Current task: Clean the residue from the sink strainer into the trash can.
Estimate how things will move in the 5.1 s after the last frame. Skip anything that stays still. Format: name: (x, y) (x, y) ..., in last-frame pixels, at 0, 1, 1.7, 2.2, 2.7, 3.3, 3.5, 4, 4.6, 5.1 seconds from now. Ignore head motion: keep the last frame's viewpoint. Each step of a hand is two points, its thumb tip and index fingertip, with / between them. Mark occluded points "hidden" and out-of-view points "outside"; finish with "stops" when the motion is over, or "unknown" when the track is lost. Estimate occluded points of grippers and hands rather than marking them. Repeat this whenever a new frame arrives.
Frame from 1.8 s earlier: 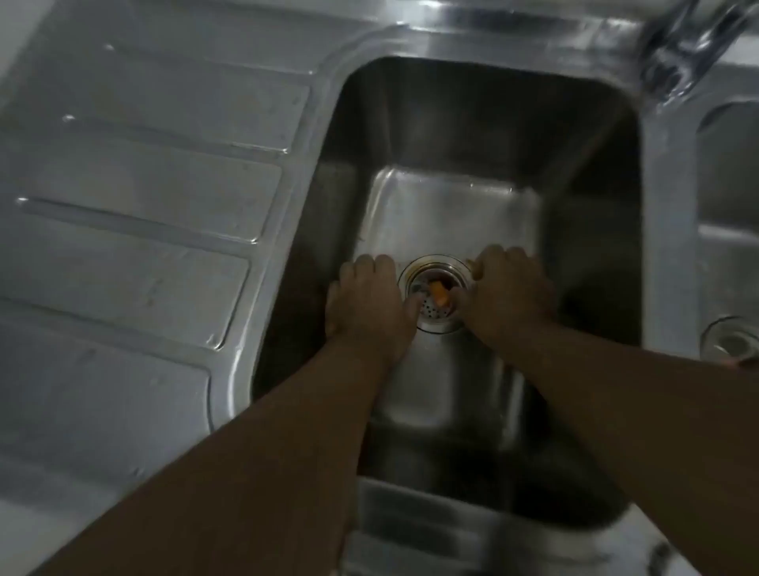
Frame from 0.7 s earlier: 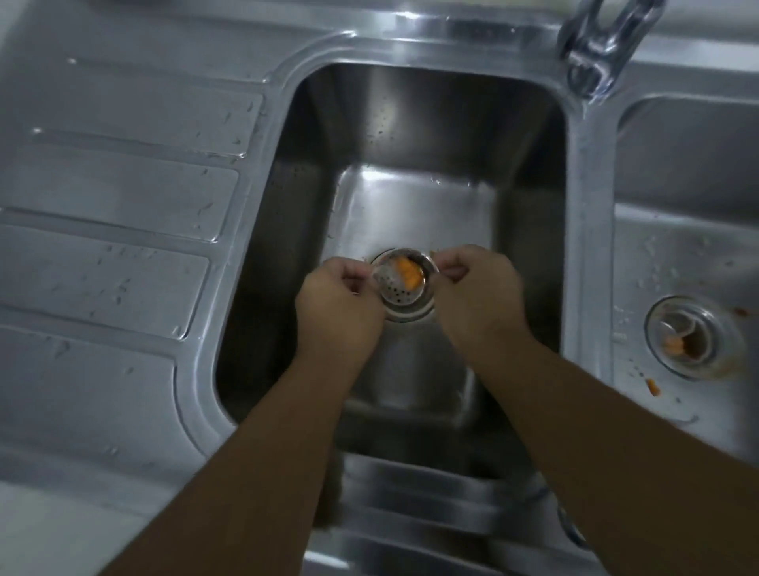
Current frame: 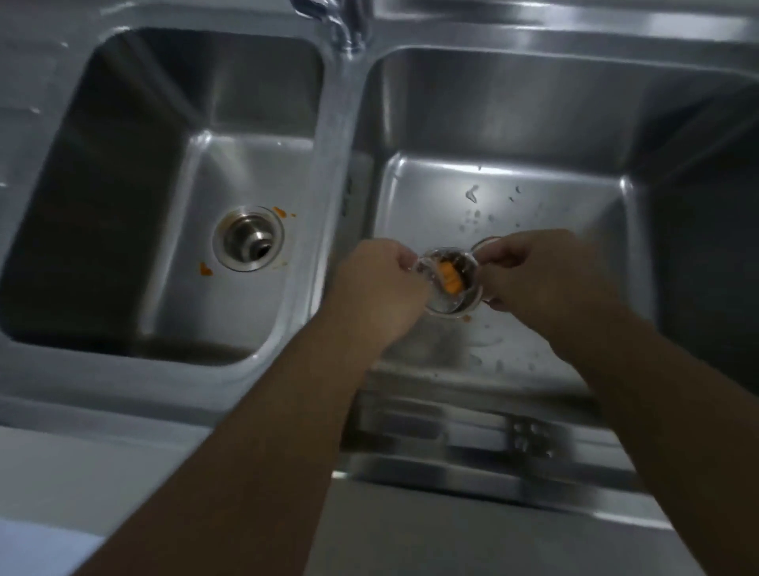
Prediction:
perforated metal sink strainer: (448, 281) (418, 319) stops
perforated metal sink strainer: (496, 267) (507, 270) (537, 297) (551, 349) (603, 351) (702, 354) (752, 356) (561, 345) outside hidden
thin red brush: hidden hidden hidden hidden outside outside outside (579, 309) (718, 271) outside
left hand: (413, 278)/(426, 267) (487, 261)/(483, 260) (506, 284)/(505, 280) (526, 330)/(522, 342) outside outside (679, 267)/(680, 238) (512, 324)/(508, 318) (630, 279)/(622, 207) outside
right hand: (476, 271)/(465, 260) (511, 274)/(534, 265) (555, 295)/(557, 286) (576, 329)/(569, 306) outside outside outside (563, 305)/(552, 315) (669, 255)/(669, 258) outside

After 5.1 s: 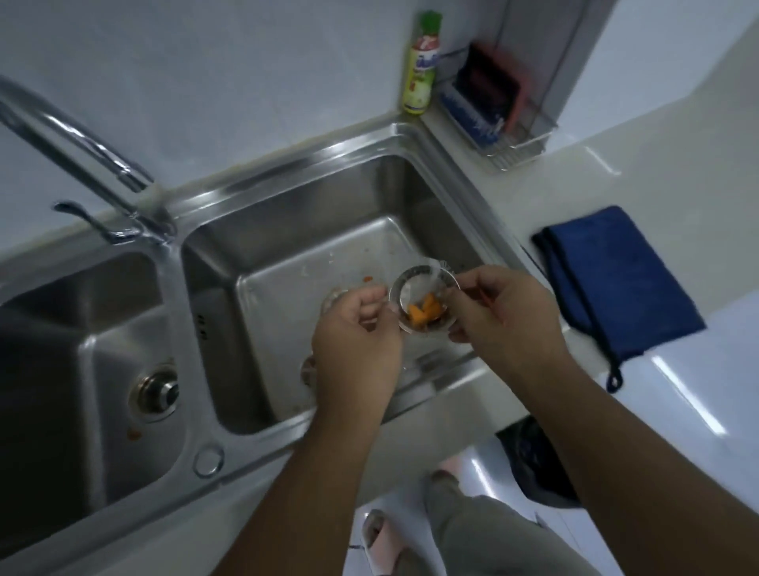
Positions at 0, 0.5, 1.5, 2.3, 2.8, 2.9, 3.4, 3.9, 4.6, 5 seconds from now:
perforated metal sink strainer: (425, 298) outside outside (757, 447) (755, 450) (755, 449) (749, 448) stops
thin red brush: (484, 297) outside outside outside outside outside outside outside outside outside
left hand: (391, 305)/(390, 291) (649, 363)/(654, 370) (693, 400)/(690, 405) (689, 413)/(682, 416) (680, 414)/(672, 415) stops
right hand: (446, 291)/(446, 293) outside/(752, 355) (754, 449)/(751, 438) (748, 445)/(729, 443) (747, 455)/(727, 457) outside/(740, 463) outside/(741, 460) outside/(737, 464) (741, 455)/(721, 447) outside/(733, 463)

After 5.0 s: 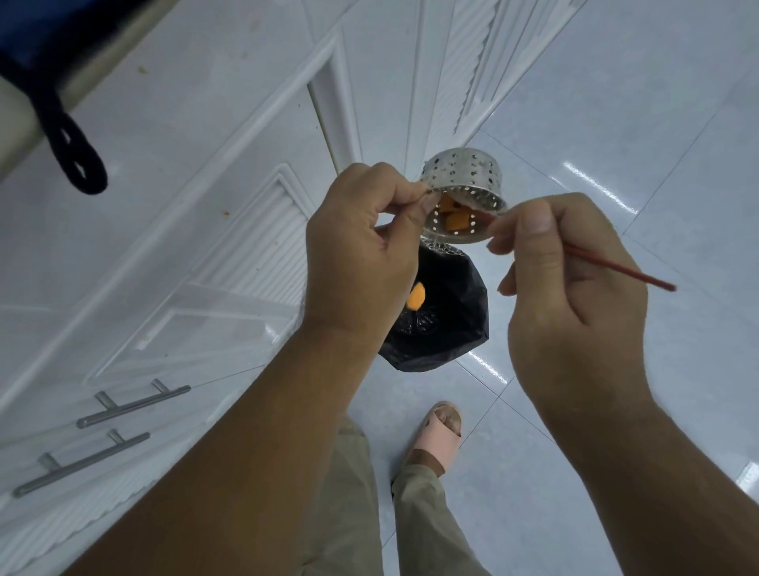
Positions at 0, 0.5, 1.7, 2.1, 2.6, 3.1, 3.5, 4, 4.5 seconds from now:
perforated metal sink strainer: (461, 195) (460, 199) (464, 178) (463, 184) (463, 192) (441, 144) hidden outside outside
thin red brush: (575, 251) (580, 224) (578, 240) (550, 245) (593, 256) (617, 192) hidden outside outside
left hand: (416, 193)/(407, 202) (417, 192)/(405, 202) (412, 178)/(400, 191) (424, 182)/(409, 193) (420, 189)/(408, 203) (368, 130)/(366, 150) unknown
right hand: (537, 211)/(496, 238) (535, 186)/(491, 236) (548, 197)/(498, 235) (514, 202)/(480, 196) (549, 211)/(498, 245) (536, 150)/(522, 85) unknown

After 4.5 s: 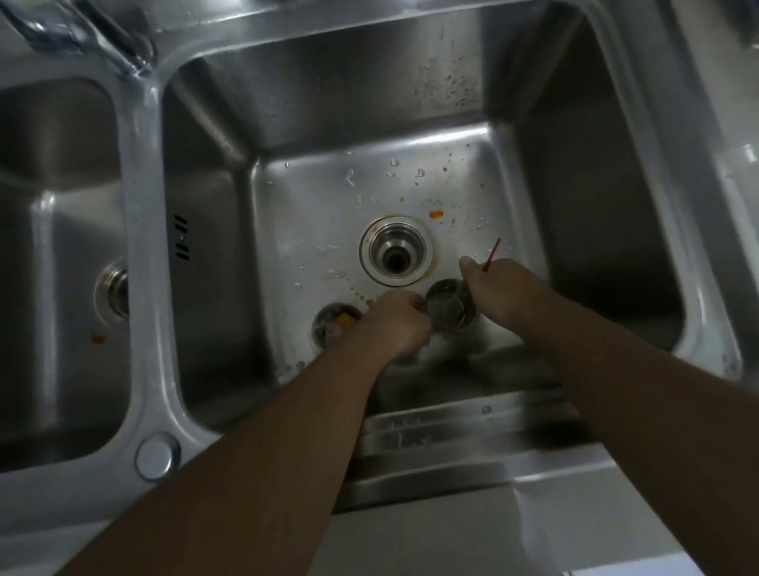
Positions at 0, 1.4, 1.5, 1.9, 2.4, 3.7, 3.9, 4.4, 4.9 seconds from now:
perforated metal sink strainer: (338, 325) (503, 283) (631, 302) outside outside outside outside outside outside
thin red brush: (490, 257) outside outside hidden outside outside outside outside outside
left hand: (424, 322)/(437, 322) (494, 273)/(443, 249) (582, 323)/(527, 307) outside outside outside outside outside outside
right hand: (465, 253)/(469, 283) (572, 245)/(571, 283) (747, 281)/(738, 345) unknown

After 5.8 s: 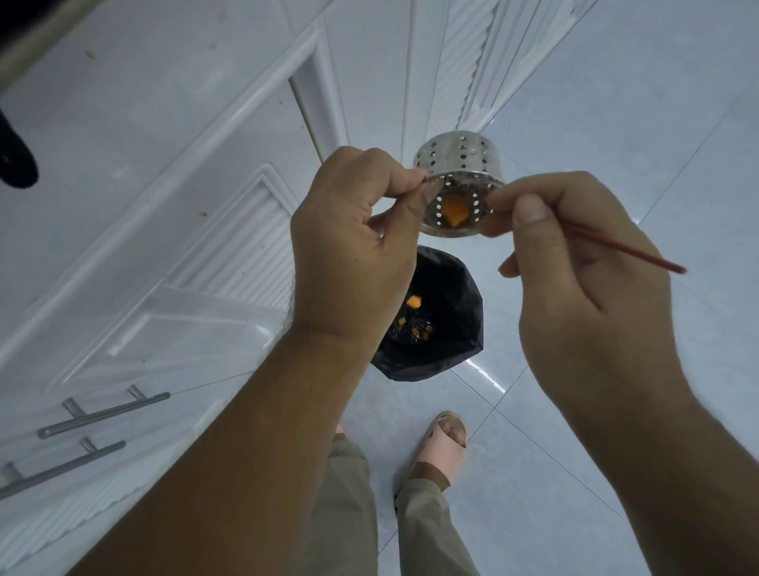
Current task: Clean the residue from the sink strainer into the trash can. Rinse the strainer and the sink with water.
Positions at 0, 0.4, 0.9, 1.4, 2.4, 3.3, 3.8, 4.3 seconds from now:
perforated metal sink strainer: (458, 184) (461, 190) (443, 173) hidden outside outside stops
thin red brush: (584, 233) (593, 255) (591, 250) hidden outside hidden outside hidden
left hand: (413, 180)/(400, 192) (413, 189)/(401, 201) (390, 166)/(382, 185) unknown
right hand: (535, 202)/(495, 204) (532, 235)/(489, 250) (539, 217)/(497, 174) unknown

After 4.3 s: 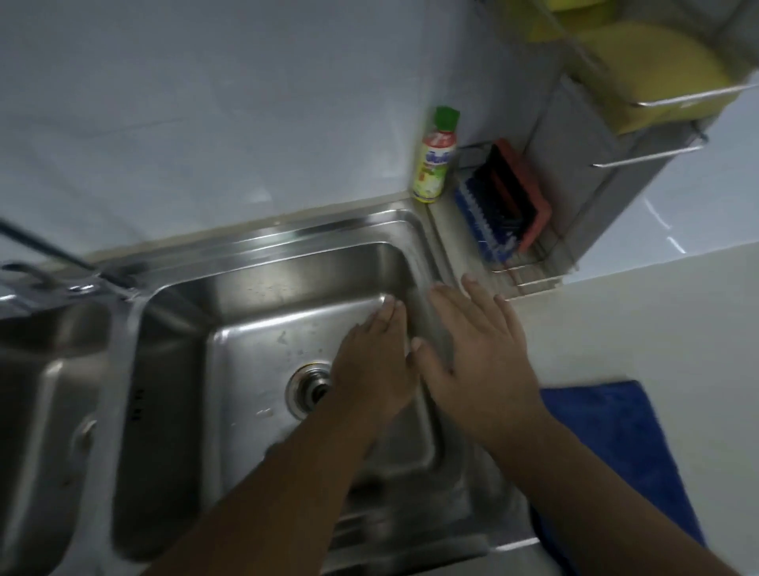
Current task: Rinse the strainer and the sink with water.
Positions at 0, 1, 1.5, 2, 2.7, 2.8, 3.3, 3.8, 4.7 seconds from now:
perforated metal sink strainer: (278, 463) (278, 463) (278, 463) (278, 463) (278, 463) (278, 463) (278, 463) (278, 463) (276, 404)
perforated metal sink strainer: (341, 437) (341, 437) (341, 437) (341, 437) (341, 437) (341, 437) (341, 437) (341, 437) (334, 407)
curved chrome faucet spout: (53, 252) (18, 163) (75, 183) (126, 296) stops
chrome faucet lever: (38, 277) (43, 254) (63, 272) stops
left hand: (418, 339)/(398, 291) (87, 288)/(47, 255) (130, 429)/(130, 395) (203, 359)/(229, 352) (254, 347)/(299, 364) (253, 349)/(298, 366) (262, 360)/(292, 362) (286, 378)/(315, 399) (271, 403)/(266, 402)
right hand: (422, 340)/(431, 289) outside outside/(17, 319) (114, 331)/(131, 366) (331, 343)/(340, 313) (310, 372)/(303, 342) (338, 376)/(334, 346) (338, 372)/(334, 345) (334, 394)/(328, 391)

